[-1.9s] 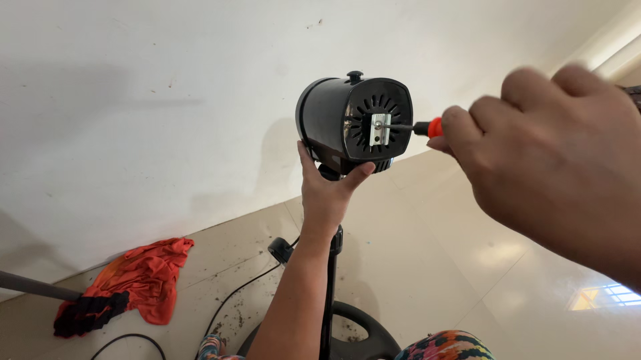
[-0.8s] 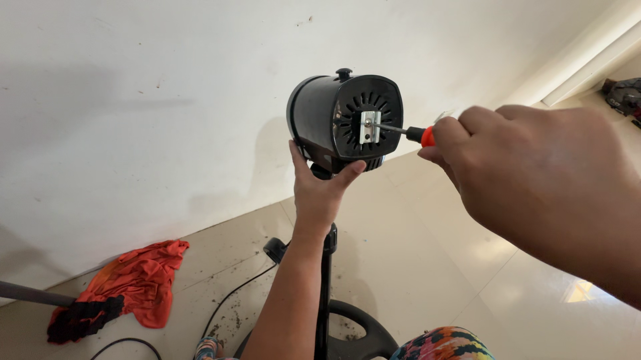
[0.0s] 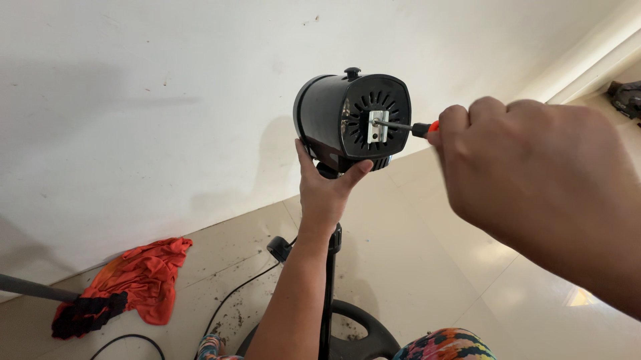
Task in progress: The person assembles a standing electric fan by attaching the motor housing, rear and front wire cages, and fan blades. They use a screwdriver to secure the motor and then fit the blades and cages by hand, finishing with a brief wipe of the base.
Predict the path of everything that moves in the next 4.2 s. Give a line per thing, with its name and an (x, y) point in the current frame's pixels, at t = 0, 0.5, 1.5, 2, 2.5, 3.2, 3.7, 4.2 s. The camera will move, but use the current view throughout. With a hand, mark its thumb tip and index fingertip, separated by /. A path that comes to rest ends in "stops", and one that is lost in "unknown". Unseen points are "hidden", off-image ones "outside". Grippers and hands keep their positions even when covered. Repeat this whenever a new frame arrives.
black fan motor on pedestal stand: (351, 120) (351, 120) (349, 120) (348, 120) (350, 119) (350, 119) (350, 118) (338, 118)
orange-handled screwdriver: (430, 130) (435, 131) (435, 134) (429, 124) (422, 123) (403, 123) (411, 125) (466, 145)
right hand: (452, 146)/(490, 150) (444, 158)/(506, 148) (440, 160)/(487, 139) (460, 132)/(460, 122) (463, 124)/(451, 125) (459, 128)/(446, 117) (464, 131)/(468, 141) (470, 153)/(487, 148)

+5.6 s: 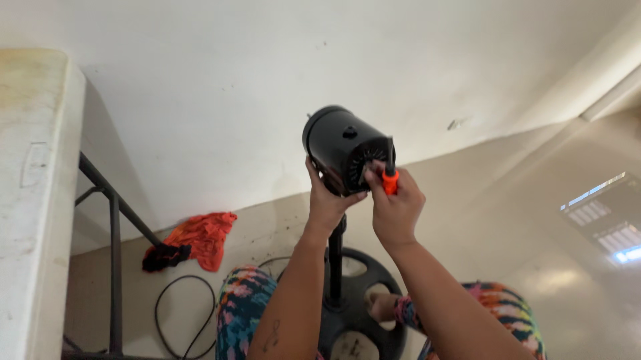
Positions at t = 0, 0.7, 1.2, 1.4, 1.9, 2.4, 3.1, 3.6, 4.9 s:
black fan motor on pedestal stand: (347, 150) (420, 206) (371, 172) (377, 179) (367, 205) (369, 187) (395, 202) (406, 179) (371, 177)
orange-handled screwdriver: (391, 176) (507, 249) (452, 248) (473, 240) (461, 246) (464, 209) (322, 153) outside (437, 232)
small metal bracket with screw: (369, 171) (484, 252) (429, 252) (446, 239) (432, 239) (439, 206) (287, 176) outside hidden
left hand: (366, 191)/(313, 149) (437, 258)/(382, 196) (394, 229)/(360, 168) (404, 236)/(359, 188) (405, 212)/(377, 196) (407, 225)/(372, 173) (428, 226)/(412, 214) (434, 197)/(414, 192) (403, 169)/(386, 166)
right hand: (369, 173)/(376, 166) (484, 249)/(485, 243) (424, 250)/(426, 247) (444, 236)/(447, 233) (428, 241)/(431, 239) (432, 204)/(435, 205) (295, 178)/(295, 177) outside (396, 221)/(409, 234)

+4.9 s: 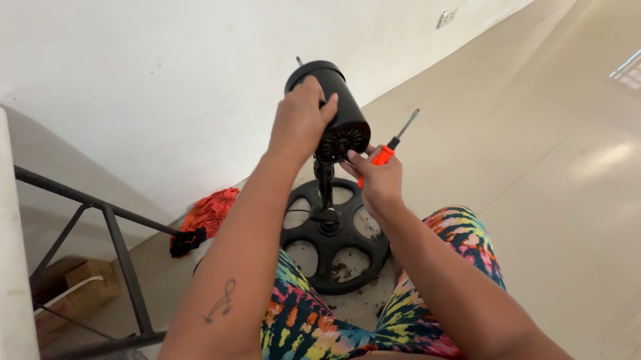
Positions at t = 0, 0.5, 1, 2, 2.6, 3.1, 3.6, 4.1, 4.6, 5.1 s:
black fan motor on pedestal stand: (333, 112) (331, 94) (349, 128) (350, 114) (347, 127) (339, 135) (316, 130) (310, 119) (294, 128) (303, 111)
orange-handled screwdriver: (387, 152) (379, 146) (348, 189) outside outside stops
left hand: (336, 95)/(317, 97) (332, 64)/(316, 60) (364, 127)/(339, 118) outside (188, 170)/(116, 147) (407, 174)/(385, 128) (329, 166)/(315, 130) (278, 137)/(258, 106) (351, 162)/(254, 131) (313, 159)/(249, 68)
right hand: (352, 153)/(368, 162) (370, 134)/(363, 158) (333, 180)/(328, 189) (320, 219)/(323, 208) (354, 184)/(355, 179) (326, 182)/(323, 172) (313, 179)/(317, 164) (325, 173)/(328, 170) (317, 178)/(315, 167) (316, 182)/(324, 181)

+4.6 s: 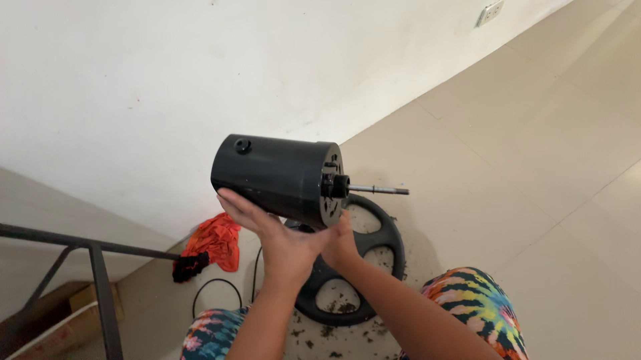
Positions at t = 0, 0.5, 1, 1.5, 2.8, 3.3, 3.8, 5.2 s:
black fan motor on pedestal stand: (278, 180) (285, 165) (271, 170) (287, 192) (291, 178) (295, 176) (301, 166) (303, 156)
left hand: (345, 229)/(223, 195) (290, 239)/(210, 126) (274, 240)/(198, 130) (276, 275)/(227, 171) (285, 236)/(231, 163) (292, 255)/(245, 149) (303, 240)/(277, 192) (297, 242)/(270, 209)
right hand: (314, 224)/(312, 211) (310, 235)/(319, 233) (308, 229)/(322, 225) (309, 244)/(314, 229) (331, 203)/(338, 120) (335, 239)/(310, 125) (336, 220)/(333, 147) (351, 212)/(349, 198)

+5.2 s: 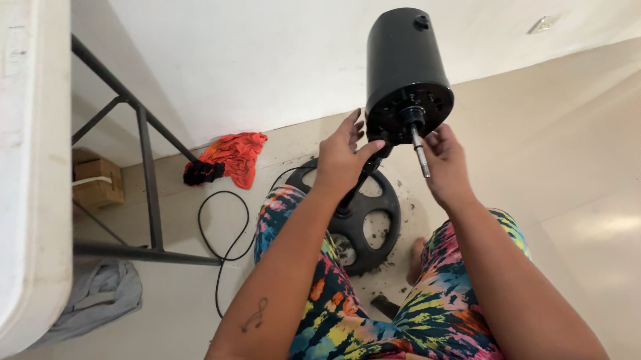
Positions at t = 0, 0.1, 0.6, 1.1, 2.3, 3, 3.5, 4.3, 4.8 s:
black fan motor on pedestal stand: (407, 75) (407, 76) (407, 82) (396, 90) hidden hidden hidden hidden hidden
left hand: (380, 142)/(359, 112) (378, 143)/(365, 112) (369, 150)/(372, 133) (362, 154)/(355, 133) unknown
right hand: (419, 139)/(419, 128) (412, 139)/(410, 125) (407, 149)/(395, 142) (371, 183)/(394, 163) outside outside/(13, 55) outside outside outside

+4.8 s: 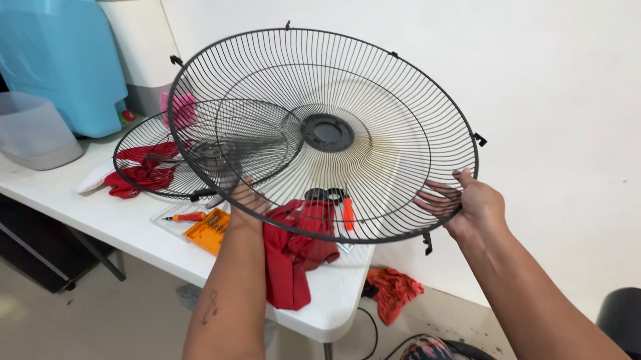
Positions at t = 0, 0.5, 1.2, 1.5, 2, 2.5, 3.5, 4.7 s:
front wire cage with clips and solid hub: (327, 133) (355, 141) (413, 154) (336, 158) (260, 163) (263, 162) (256, 171) (256, 171)
rear wire cage with open hub: (207, 150) (203, 156) (136, 84) (161, 74) (259, 135) (260, 148) (262, 149) (514, 141)
gray fan blade: (210, 154) (204, 155) (121, 86) (127, 84) (147, 143) (204, 143) (199, 153) (230, 159)
left hand: (247, 181)/(252, 177) (241, 181)/(224, 189) (146, 119)/(157, 125) (166, 120)/(172, 122) (253, 173)/(262, 176) (251, 183)/(266, 199) (282, 177)/(256, 182) (249, 152)/(206, 144)
right hand: (470, 174)/(452, 174) (505, 188)/(485, 185) (581, 191)/(562, 192) (458, 172)/(446, 174) (348, 155)/(340, 163) (375, 141)/(374, 159) (351, 149)/(362, 145) outside

